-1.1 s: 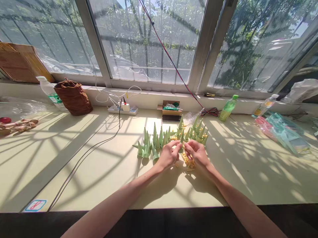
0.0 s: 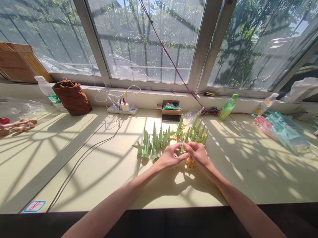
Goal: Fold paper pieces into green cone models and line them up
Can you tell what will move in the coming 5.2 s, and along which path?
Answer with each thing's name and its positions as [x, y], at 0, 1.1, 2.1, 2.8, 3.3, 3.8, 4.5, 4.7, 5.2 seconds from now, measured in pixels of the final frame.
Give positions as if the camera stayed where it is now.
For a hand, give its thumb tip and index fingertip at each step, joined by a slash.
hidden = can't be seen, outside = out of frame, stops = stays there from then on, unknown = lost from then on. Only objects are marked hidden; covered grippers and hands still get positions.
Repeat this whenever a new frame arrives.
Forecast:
green paper cone: [182, 148] [184, 148] [183, 149] [182, 145] [178, 143] [175, 144] [175, 144] stops
left hand: [189, 154]/[189, 149] [188, 157]/[189, 154] [190, 153]/[191, 154] [187, 149]/[188, 148] [178, 146]/[179, 146] [176, 147]/[176, 147] stops
right hand: [184, 145]/[188, 154] [181, 148]/[189, 154] [184, 143]/[187, 153] [185, 144]/[186, 148] [184, 146]/[184, 147] [179, 159]/[179, 160] [177, 162]/[177, 164] [179, 156]/[177, 157] [185, 146]/[184, 144]

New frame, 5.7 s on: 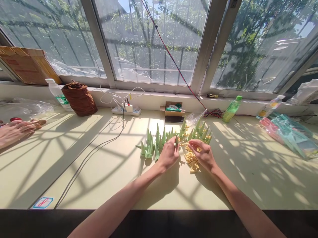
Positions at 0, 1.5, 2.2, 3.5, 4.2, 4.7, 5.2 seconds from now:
left hand: [179, 145]/[181, 142] [181, 148]/[184, 143] [181, 149]/[183, 148] stops
right hand: [190, 145]/[188, 143] [187, 147]/[187, 148] [186, 149]/[185, 148] [186, 149]/[185, 147] [187, 147]/[185, 150] stops

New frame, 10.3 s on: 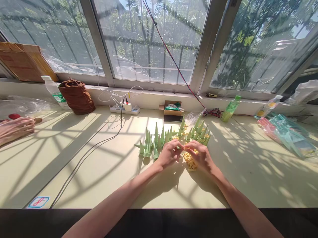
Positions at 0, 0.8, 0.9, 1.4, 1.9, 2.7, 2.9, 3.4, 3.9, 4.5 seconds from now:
left hand: [184, 150]/[184, 152] [182, 150]/[184, 151] [182, 149]/[184, 152] [182, 150]/[185, 150] [181, 148]/[184, 150] [182, 154]/[185, 152] [181, 154]/[186, 151] [181, 152]/[187, 148] [182, 149]/[185, 144] [177, 147]/[182, 142]

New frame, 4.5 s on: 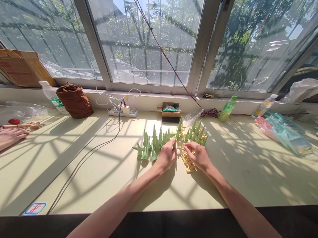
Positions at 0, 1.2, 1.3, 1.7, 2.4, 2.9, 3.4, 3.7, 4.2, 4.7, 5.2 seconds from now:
green paper cone: [175, 145] [179, 145] [181, 141] [182, 138] hidden hidden [183, 142] [182, 144] [180, 145] [178, 149] [178, 149]
left hand: [176, 149]/[180, 143] [180, 153]/[181, 145] [181, 155]/[183, 153] [183, 160]/[186, 161] [184, 161]/[184, 164] [183, 162]/[184, 164] [179, 150]/[179, 143] [182, 150]/[186, 146] [181, 148]/[181, 148] stops
right hand: [185, 147]/[184, 148] [181, 142]/[184, 145] [181, 139]/[184, 143] [183, 135]/[184, 138] [174, 131]/[173, 127] [173, 132]/[172, 135] [183, 134]/[186, 138] [180, 136]/[185, 140] [183, 135]/[185, 141] [189, 148]/[186, 151] [188, 148]/[186, 152]

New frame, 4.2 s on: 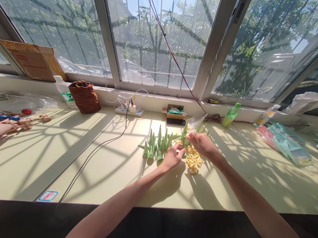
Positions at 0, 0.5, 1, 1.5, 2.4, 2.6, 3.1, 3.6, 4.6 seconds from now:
right hand: [188, 137]/[190, 142] [192, 150]/[189, 153] [191, 150]/[189, 153] [190, 150]/[189, 153] [188, 150]/[187, 149] [188, 150]/[186, 148] [188, 150]/[185, 149] [189, 149]/[186, 149] [188, 148]/[189, 155]

